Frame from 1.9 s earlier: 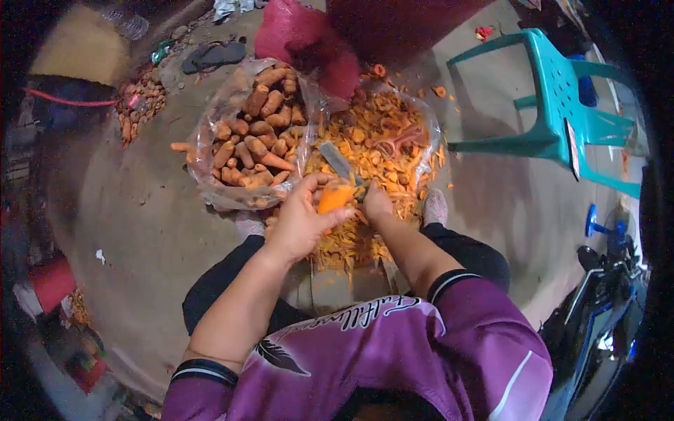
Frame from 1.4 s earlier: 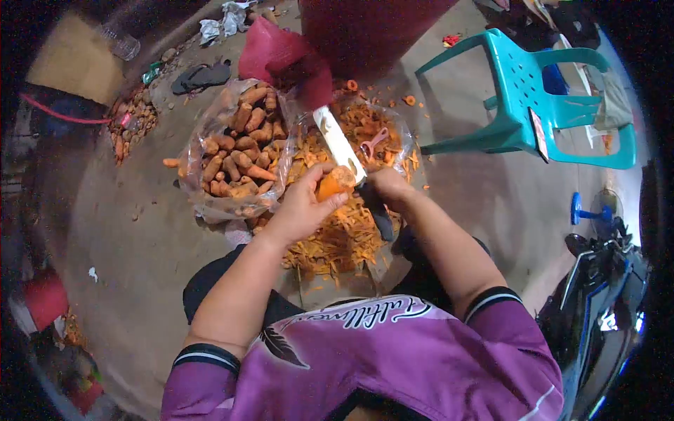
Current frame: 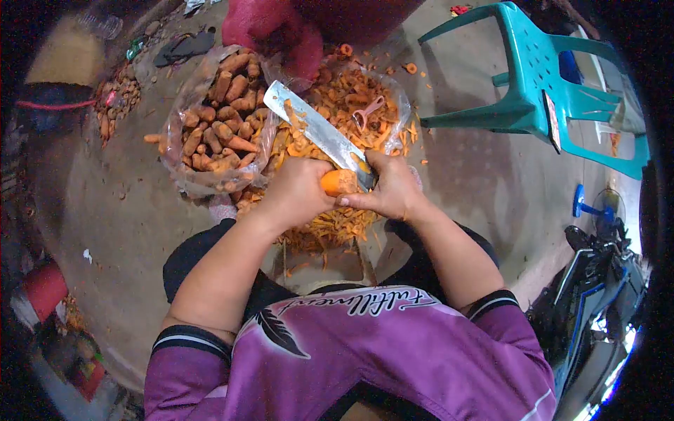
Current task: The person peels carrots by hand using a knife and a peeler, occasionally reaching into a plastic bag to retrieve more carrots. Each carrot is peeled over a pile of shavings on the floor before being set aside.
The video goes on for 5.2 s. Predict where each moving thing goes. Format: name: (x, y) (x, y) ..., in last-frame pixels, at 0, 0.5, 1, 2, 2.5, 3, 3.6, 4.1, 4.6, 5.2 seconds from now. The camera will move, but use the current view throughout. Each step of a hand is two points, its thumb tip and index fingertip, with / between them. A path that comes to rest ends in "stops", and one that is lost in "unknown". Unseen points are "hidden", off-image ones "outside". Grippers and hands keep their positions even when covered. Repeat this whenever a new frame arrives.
large knife with black handle: (335, 145) (321, 156) (321, 155) (324, 127) (299, 142) (331, 145) (346, 132) (333, 140) (313, 153) (313, 153)
pink vegetable peeler: (368, 112) (368, 112) (368, 112) (368, 112) (368, 112) (368, 112) (368, 112) (368, 112) (372, 106) (370, 126)
short thick carrot: (337, 183) (328, 189) (325, 182) (300, 159) (301, 171) (285, 150) hidden hidden hidden hidden
left hand: (346, 203)/(331, 183) (342, 214)/(335, 181) (338, 203)/(333, 178) (296, 129)/(310, 124) (286, 138)/(305, 133) (275, 104)/(282, 108) outside (226, 92)/(217, 83) (238, 72)/(235, 59) (306, 146)/(296, 119)
right hand: (345, 204)/(367, 171) (338, 207)/(358, 184) (334, 196)/(352, 184) (328, 174)/(341, 166) (325, 183)/(338, 176) (336, 170)/(338, 177) (347, 146)/(346, 153) (340, 154)/(348, 147) (352, 121)/(364, 108) (364, 140)/(367, 138)

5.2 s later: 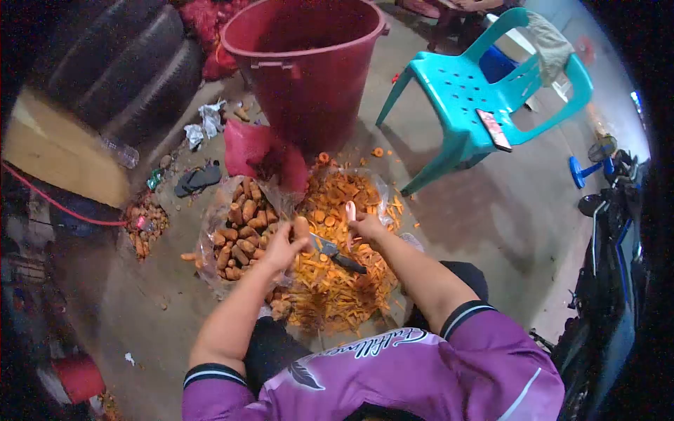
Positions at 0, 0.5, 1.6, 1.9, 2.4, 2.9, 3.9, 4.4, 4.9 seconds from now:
pink vegetable peeler: (351, 214) (407, 294) (405, 321) (407, 337) (405, 331) (412, 296) (409, 293) (408, 297) (395, 306)
thick tapered carrot: (301, 230) (354, 336) (377, 389) (365, 387) (363, 383) (375, 383) (381, 386) (383, 384) (375, 380)
left hand: (304, 239)/(294, 224) (339, 324)/(359, 317) (367, 381)/(384, 374) (357, 380)/(376, 372) (351, 376)/(370, 370) (361, 378)/(380, 370) (365, 378)/(388, 375) (367, 376)/(387, 372) (360, 371)/(381, 370)
right hand: (349, 225)/(352, 224) (410, 299)/(405, 297) (393, 335)/(394, 328) (396, 346)/(393, 343) (400, 332)/(398, 334) (400, 297)/(400, 300) (397, 299)/(397, 298) (396, 305)/(394, 304) (384, 318)/(383, 313)

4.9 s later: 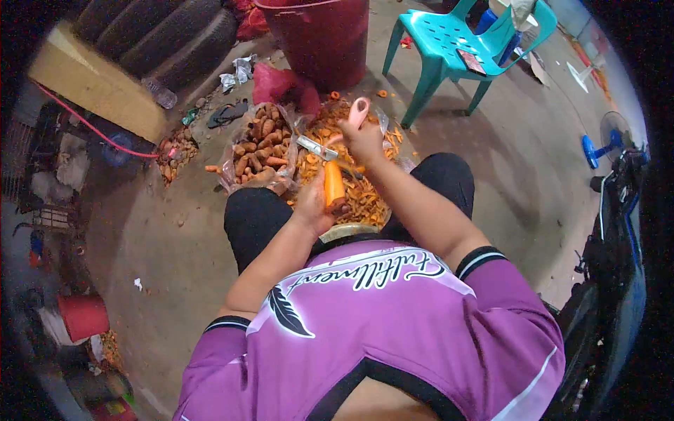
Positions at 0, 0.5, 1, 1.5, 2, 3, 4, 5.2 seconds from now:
pink vegetable peeler: (353, 123) (351, 135) (351, 140) (353, 141) (353, 149) (354, 153) (359, 139) (360, 127)
left hand: (319, 165)/(339, 173) (322, 166)/(340, 168) (321, 165)/(340, 169) (322, 163)/(341, 167) (321, 163)/(338, 165) (315, 159)/(333, 158) (315, 161)/(332, 164) (340, 190)/(332, 174)
right hand: (342, 125)/(345, 131) (341, 134)/(344, 144) (343, 138)/(346, 146) (345, 139)/(347, 148) (343, 143)/(347, 152) (341, 145)/(343, 153) (346, 135)/(347, 144) (346, 131)/(351, 135)

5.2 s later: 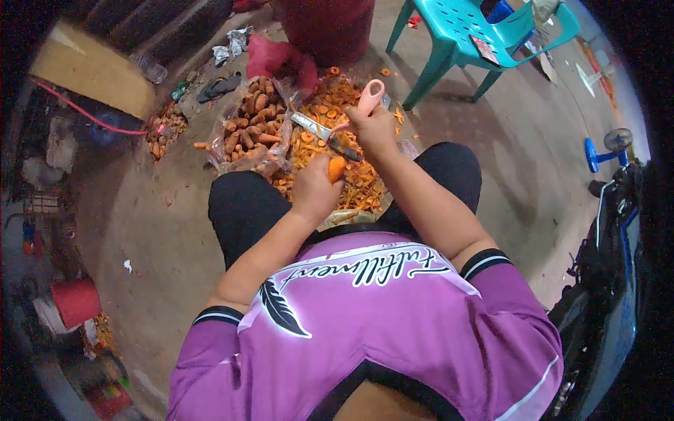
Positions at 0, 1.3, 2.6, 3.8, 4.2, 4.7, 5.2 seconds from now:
large knife with black handle: (324, 134) (324, 134) (324, 134) (320, 131) (315, 89) (308, 100) (304, 104)
pink vegetable peeler: (363, 108) (368, 113) (377, 127) (352, 111) stops
thick tapered carrot: (336, 168) (335, 166) (330, 170) (284, 122) (286, 112) (288, 105) (291, 107)
left hand: (339, 180)/(331, 161) (352, 174)/(340, 159) (332, 153)/(339, 159) (279, 109)/(288, 110) (268, 96)/(288, 97) (267, 82)/(291, 82) (281, 78)/(297, 84)
right hand: (348, 113)/(354, 118) (357, 107)/(362, 114) (371, 119)/(374, 126) (335, 138)/(334, 130) (313, 96)/(316, 101) (306, 113)/(314, 113) (303, 117)/(317, 115)

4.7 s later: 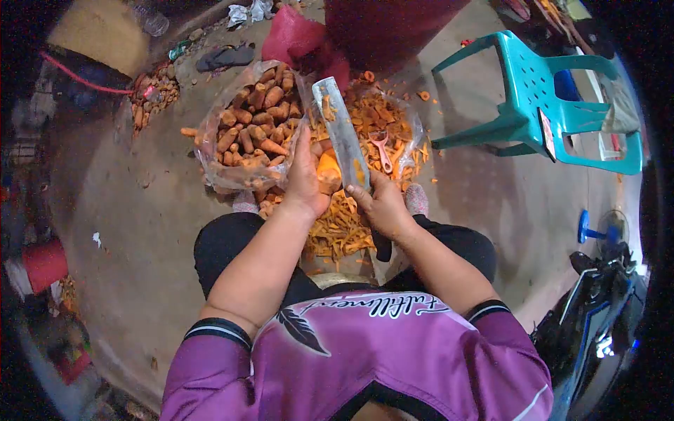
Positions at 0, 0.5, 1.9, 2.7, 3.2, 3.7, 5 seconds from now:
large knife with black handle: (351, 158) (344, 160) (352, 154) (327, 165) (374, 166) (384, 151) (349, 162)
pink vegetable peeler: (382, 152) (382, 152) (382, 152) (382, 152) (382, 152) (382, 152) (376, 139)
left hand: (304, 127)/(338, 130) (327, 124)/(343, 132) (306, 131)/(334, 129) (296, 140)/(335, 149) (338, 167)/(334, 156) unknown
right hand: (349, 189)/(356, 184) (343, 194)/(358, 186) (356, 184)/(361, 177) (340, 200)/(350, 194) (376, 167)/(370, 181) (392, 153)/(385, 168) (377, 153)/(384, 149)

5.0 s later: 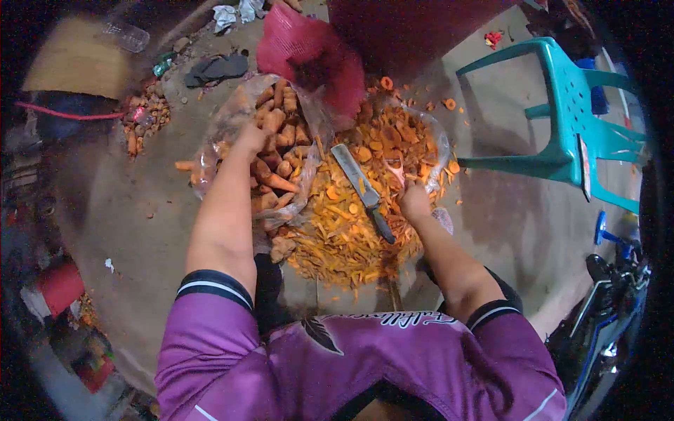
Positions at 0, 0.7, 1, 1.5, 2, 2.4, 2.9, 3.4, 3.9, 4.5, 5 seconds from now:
pink vegetable peeler: (400, 176) (437, 237) (442, 220) (440, 193) (452, 190) (432, 206) (431, 225) (455, 195) (430, 230) (418, 249) (424, 236)
slender carrot: hidden (365, 283) (370, 256) (380, 255) (380, 262) (381, 270) (372, 265) (376, 264) (368, 262) (366, 253) (369, 270)
left hand: (274, 130)/(269, 123) (356, 256)/(385, 245) (366, 225)/(390, 226) (376, 230)/(399, 235) (377, 241)/(399, 245) (384, 242)/(402, 246) (377, 240)/(393, 241) (376, 241)/(395, 244) (372, 237)/(393, 239) (364, 230)/(378, 233) (375, 239)/(394, 245)
right hand: (401, 191)/(408, 184) (442, 269)/(441, 253) (438, 250)/(427, 246) (432, 215)/(428, 215) (445, 208)/(443, 207) (425, 225)/(421, 224) (420, 254)/(414, 251) (445, 209)/(439, 210) (423, 255)/(418, 253) (412, 277)/(409, 271) (413, 265)/(410, 261)

